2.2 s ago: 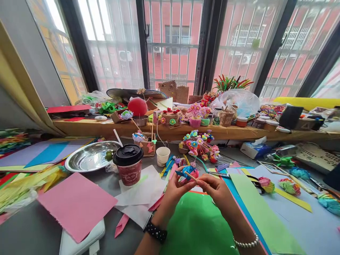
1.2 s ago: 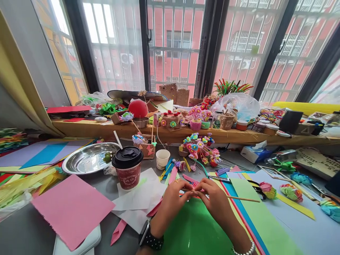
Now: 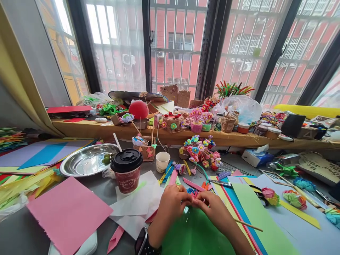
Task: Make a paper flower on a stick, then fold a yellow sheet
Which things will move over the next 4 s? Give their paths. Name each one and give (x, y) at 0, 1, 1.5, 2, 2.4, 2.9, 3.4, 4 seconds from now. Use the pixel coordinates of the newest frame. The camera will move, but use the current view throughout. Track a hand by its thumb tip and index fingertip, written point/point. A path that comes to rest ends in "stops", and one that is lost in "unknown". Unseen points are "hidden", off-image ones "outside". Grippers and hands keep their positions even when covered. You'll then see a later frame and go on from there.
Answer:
pink and blue paper flower: (191, 196) (191, 193) (192, 194) (191, 189) (186, 189) stops
thin wooden stick: (226, 216) (226, 213) (225, 217) (221, 206) (212, 201) (212, 200) stops
left hand: (190, 202)/(194, 202) (189, 200)/(192, 201) (189, 197)/(192, 200) (194, 194)/(192, 185) (176, 175)/(182, 173) (182, 180)/(188, 176) (182, 181)/(187, 185) (184, 183)/(188, 184)
right hand: (193, 198)/(195, 208) (193, 197)/(193, 205) (193, 198)/(193, 205) (197, 192)/(197, 197) (194, 199)/(193, 202) (195, 199)/(193, 199) (194, 200)/(192, 200) (193, 201)/(192, 202)

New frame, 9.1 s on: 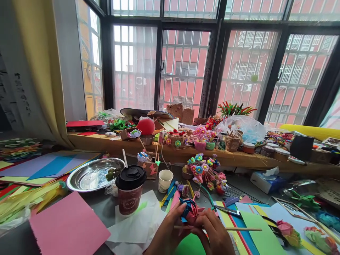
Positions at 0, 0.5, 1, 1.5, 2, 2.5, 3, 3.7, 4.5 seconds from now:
pink and blue paper flower: (190, 212) (190, 213) (190, 212) (191, 212) (191, 211) (194, 213) (195, 217) (193, 207) (196, 200)
thin wooden stick: (218, 228) (219, 234) (216, 229) (218, 226) (219, 224) (220, 220) (216, 225) (209, 227) (218, 227)
left hand: (188, 204)/(191, 202) (188, 205)/(191, 206) (189, 205)/(191, 203) (190, 206)/(192, 204) (189, 207)/(191, 200) (190, 211)/(193, 199) (191, 212)/(195, 199) (191, 209)/(192, 205) (201, 218)/(191, 198)
right hand: (195, 228)/(195, 228) (195, 228)/(195, 228) (195, 226)/(195, 228) (196, 226)/(196, 228) (197, 226)/(197, 227) (208, 221)/(213, 219) (210, 218)/(207, 219) (204, 223)/(202, 217) (206, 217)/(207, 227)

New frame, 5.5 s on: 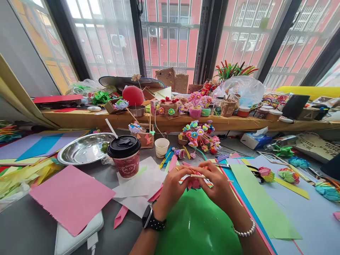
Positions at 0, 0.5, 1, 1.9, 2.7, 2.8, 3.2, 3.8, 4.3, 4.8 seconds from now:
pink and blue paper flower: (193, 180) (193, 183) (194, 190) (195, 201) (192, 189) (192, 183) (192, 182) (192, 176) (192, 179) (193, 179)
thin wooden stick: (209, 178) (206, 177) (205, 181) (202, 185) (203, 180) (204, 179) (205, 180) (207, 176) (208, 179) (208, 181)
left hand: (192, 177)/(196, 177) (191, 178)/(193, 179) (193, 180)/(194, 179) (192, 186)/(192, 184) (186, 171)/(190, 176) (189, 174)/(191, 170) (197, 189)/(197, 178) (190, 175)/(190, 165) (194, 183)/(194, 171) (195, 185)/(195, 171)
right hand: (200, 177)/(191, 168) (198, 178)/(194, 178) (197, 181)/(195, 181) (196, 186)/(194, 186) (197, 178)/(194, 179) (198, 174)/(195, 175) (198, 175)/(196, 174) (200, 171)/(197, 169) (199, 174)/(195, 171) (201, 177)/(195, 178)

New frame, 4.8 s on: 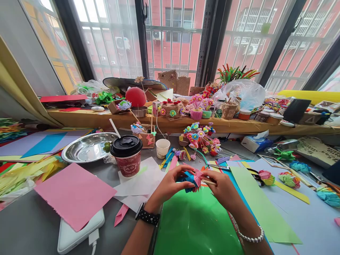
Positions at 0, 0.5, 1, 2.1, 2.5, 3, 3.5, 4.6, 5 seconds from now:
pink and blue paper flower: (193, 180) (192, 179) (191, 178) (188, 174) (183, 173) (187, 172) (191, 175) (188, 175) (185, 173)
thin wooden stick: (208, 182) (209, 178) (208, 175) (211, 182) (195, 185) (206, 182) (207, 184) (202, 190) (199, 188)
left hand: (195, 186)/(195, 172) (194, 186)/(193, 170) (194, 184)/(192, 168) (184, 164)/(186, 160) (178, 161)/(182, 158) (182, 165)/(186, 161) (188, 175)/(188, 164) (182, 166)/(188, 163) (179, 165)/(186, 164)
right hand: (201, 178)/(195, 179) (202, 175)/(197, 172) (202, 174)/(198, 174) (203, 172)/(197, 165) (196, 178)/(188, 164) (198, 173)/(193, 171) (198, 172)/(196, 174) (200, 180)/(188, 163) (201, 184)/(187, 163)

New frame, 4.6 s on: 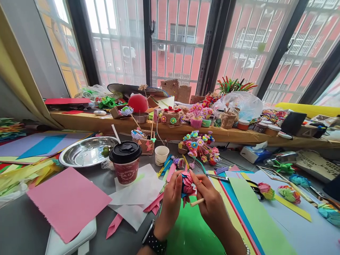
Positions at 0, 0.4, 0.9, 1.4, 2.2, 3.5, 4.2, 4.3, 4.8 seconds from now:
pink and blue paper flower: (186, 185) (184, 182) (184, 183) (183, 183) (180, 192) (188, 178) (187, 177) (185, 176) (177, 168)
thin wooden stick: (201, 201) (198, 200) (200, 195) (204, 201) (209, 199) (216, 207) (214, 203) (211, 199) (208, 181)
left hand: (181, 175)/(187, 172) (178, 174)/(185, 173) (177, 173)/(184, 171) (178, 173)/(185, 176) (179, 170)/(189, 179) (179, 176)/(190, 176) (187, 182)/(188, 173) (185, 180)/(185, 170) (172, 168)/(175, 165)
right hand: (198, 191)/(187, 172) (199, 195)/(186, 172) (202, 191)/(190, 168) (200, 195)/(186, 175) (192, 194)/(190, 187) (196, 190)/(195, 189) (197, 187)/(194, 187) (195, 188)/(194, 185) (203, 182)/(200, 179)

